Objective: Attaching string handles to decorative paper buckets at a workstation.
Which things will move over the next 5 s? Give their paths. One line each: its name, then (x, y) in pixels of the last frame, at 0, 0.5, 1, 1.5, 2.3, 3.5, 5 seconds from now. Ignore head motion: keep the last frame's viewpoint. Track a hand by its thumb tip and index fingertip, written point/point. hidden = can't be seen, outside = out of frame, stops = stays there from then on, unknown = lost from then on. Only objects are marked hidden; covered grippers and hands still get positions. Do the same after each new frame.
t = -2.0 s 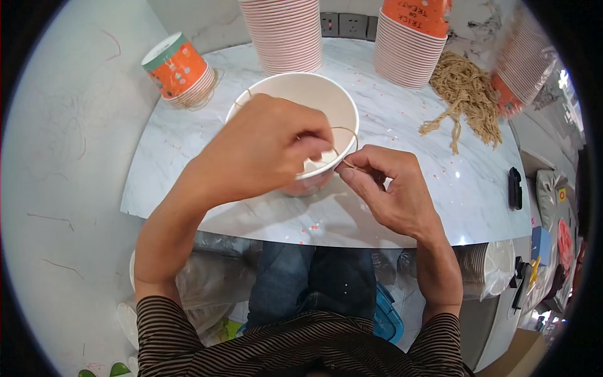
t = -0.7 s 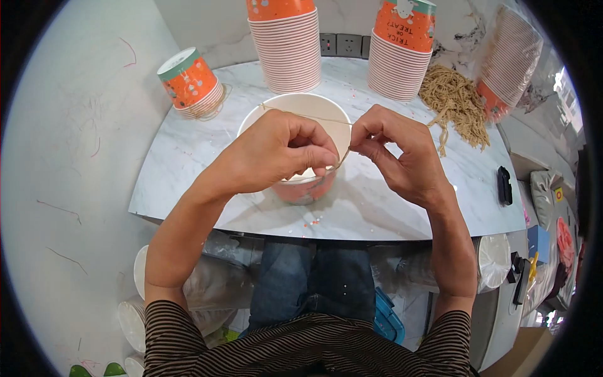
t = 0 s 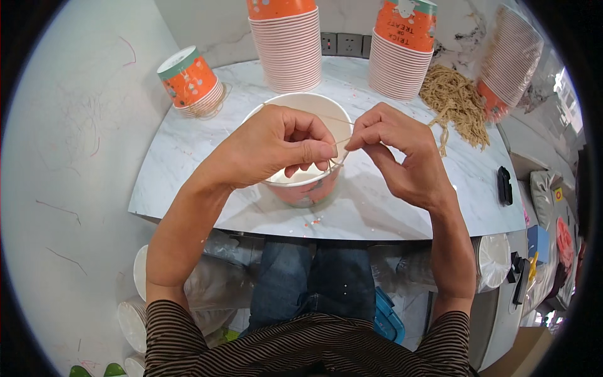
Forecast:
orange paper bucket: (301, 148) (301, 148) (295, 156) (291, 138) (306, 135) (305, 136) (312, 131)
piece of twine: (345, 124) (343, 139) (344, 139) (327, 130) (337, 134) (331, 133) (346, 129)
left hand: (332, 153)/(327, 155) (335, 149)/(329, 148) (322, 172)/(332, 142) (319, 176)/(333, 141) (313, 166)/(320, 161) (313, 167)/(310, 166) (330, 171)/(338, 152)
right hand: (364, 150)/(356, 144) (346, 162)/(347, 155) (338, 178)/(336, 168) (336, 178)/(334, 172) (334, 169)/(331, 157) (336, 170)/(336, 163) (357, 168)/(358, 165)

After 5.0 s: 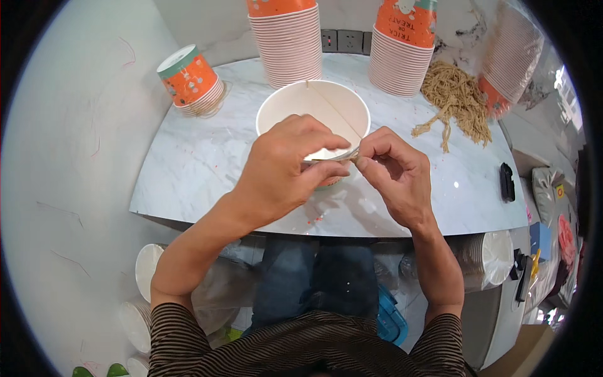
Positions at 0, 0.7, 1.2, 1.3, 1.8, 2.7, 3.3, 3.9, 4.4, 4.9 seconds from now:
orange paper bucket: (315, 127) (337, 137) (311, 128) (311, 127) (308, 157) (211, 90) (176, 57) (178, 76) (185, 69) (185, 69)
piece of twine: (349, 124) (393, 125) (347, 128) (348, 130) (339, 138) hidden hidden hidden hidden hidden
left hand: (333, 167)/(341, 148) (308, 171)/(316, 155) (322, 160)/(346, 136) (316, 170)/(344, 151) (275, 151)/(286, 146) (190, 121)/(185, 114) (198, 127)/(189, 105) (193, 128)/(188, 105) (192, 112)/(189, 97) (280, 38)/(285, 21)
right hand: (360, 164)/(361, 161) (396, 146)/(397, 145) (359, 188)/(341, 172) (363, 185)/(345, 170) (346, 200)/(355, 140) (274, 46)/(283, 55) (200, 17)/(205, 22) (199, 44)/(207, 51) outside outside

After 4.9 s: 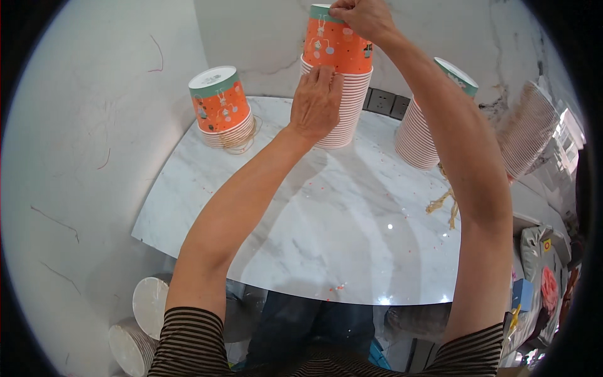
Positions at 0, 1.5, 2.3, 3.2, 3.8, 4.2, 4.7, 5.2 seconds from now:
orange paper bucket: (338, 40) (341, 197) (383, 253) (373, 236) (368, 224) (359, 219) (351, 216) (338, 197)
left hand: (330, 94)/(340, 78) (327, 208)/(323, 192) (421, 185)/(408, 164) (353, 269)/(355, 262) (337, 258)/(347, 253) (331, 252)/(339, 250) (341, 252)/(338, 248) (376, 276)/(400, 270)
right hand: (337, 12)/(333, 10) outside outside outside (400, 253)/(401, 247) (407, 220)/(400, 208) (451, 220)/(448, 217) (437, 214)/(437, 206)

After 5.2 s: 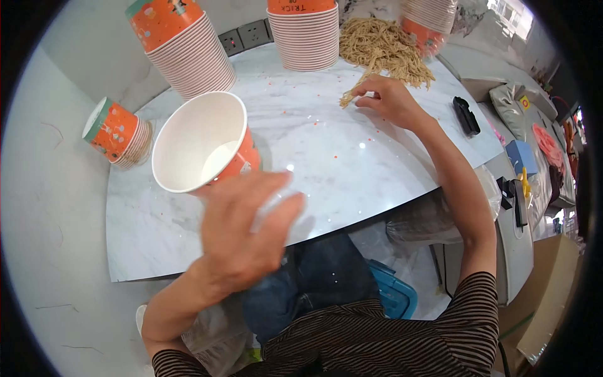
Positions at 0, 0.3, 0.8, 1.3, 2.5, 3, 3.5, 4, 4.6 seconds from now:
orange paper bucket: (205, 144) (205, 144) (205, 144) (205, 144) (205, 144) (205, 144) (205, 144) (208, 161) (203, 166)
piece of twine: hidden hidden (352, 96) (347, 96) (345, 175) (321, 168) (299, 169) (306, 159) (308, 156)
left hand: (278, 207)/(288, 188) (332, 164)/(328, 144) (349, 94)/(345, 94) (335, 91)/(338, 96) (282, 272)/(288, 274) (252, 220)/(249, 222) (209, 205)/(205, 206) (218, 196)/(212, 172) (220, 197)/(211, 170)
right hand: (359, 104)/(356, 96) (354, 100)/(354, 97) (356, 98)/(356, 96) (359, 85)/(358, 89) (379, 78)/(366, 66) (258, 239)/(258, 237) (264, 214)/(262, 227) (257, 195)/(256, 194) (255, 190)/(256, 191)

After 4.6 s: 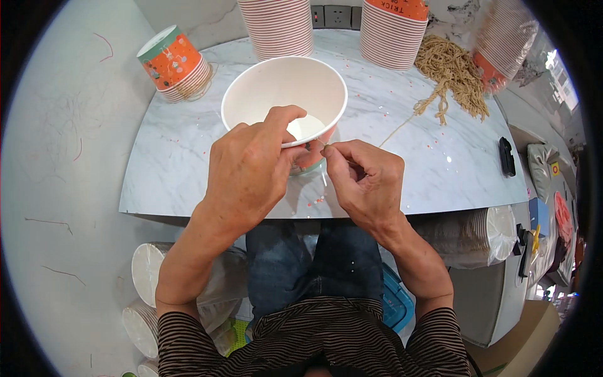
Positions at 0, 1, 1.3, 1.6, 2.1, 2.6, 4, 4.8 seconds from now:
orange paper bucket: (288, 111) (268, 125) (263, 126) (209, 163) stops
piece of twine: (390, 138) (390, 136) (388, 137) (368, 139) (309, 151) (323, 129) (299, 155) (280, 149)
left hand: (293, 149)/(298, 117) (302, 141)/(310, 136) (294, 138)/(295, 139) (278, 114)/(283, 118) (303, 122)/(297, 123) (300, 136)/(293, 134) (272, 152)/(278, 145) (264, 136)/(263, 137)
right hand: (331, 153)/(330, 154) (325, 152)/(324, 150) (321, 154)/(321, 149) (318, 156)/(315, 149) (326, 157)/(328, 154) (333, 146)/(333, 136) (303, 150)/(294, 155) (284, 157)/(283, 147)

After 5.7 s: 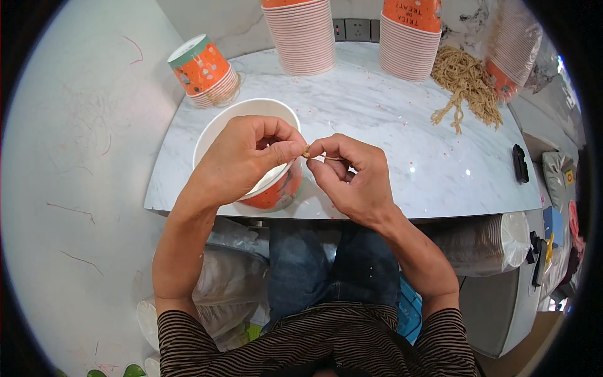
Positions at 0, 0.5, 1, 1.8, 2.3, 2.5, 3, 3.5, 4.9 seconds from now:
orange paper bucket: (252, 156) (252, 156) (252, 156) (241, 137) (267, 135) (267, 125) (274, 116) (294, 116) (288, 135)
piece of twine: (309, 156) (309, 155) (320, 148) (319, 153) (323, 161) (354, 146) (342, 88) (337, 23) (320, 82)
left hand: (302, 148)/(298, 155) (295, 140)/(296, 135) (286, 141)/(290, 132) (269, 155)/(275, 146) (267, 164)/(284, 145) (231, 154)/(253, 138) (354, 196)/(361, 176) (288, 142)/(302, 128) (321, 106)/(319, 111)
right hand: (311, 163)/(311, 154) (321, 159)/(319, 158) (338, 151)/(336, 155) (352, 156)/(353, 158) (345, 162)/(344, 163) (402, 139)/(391, 134) (418, 67)/(360, 2) (358, 5)/outside (367, 98)/(357, 93)

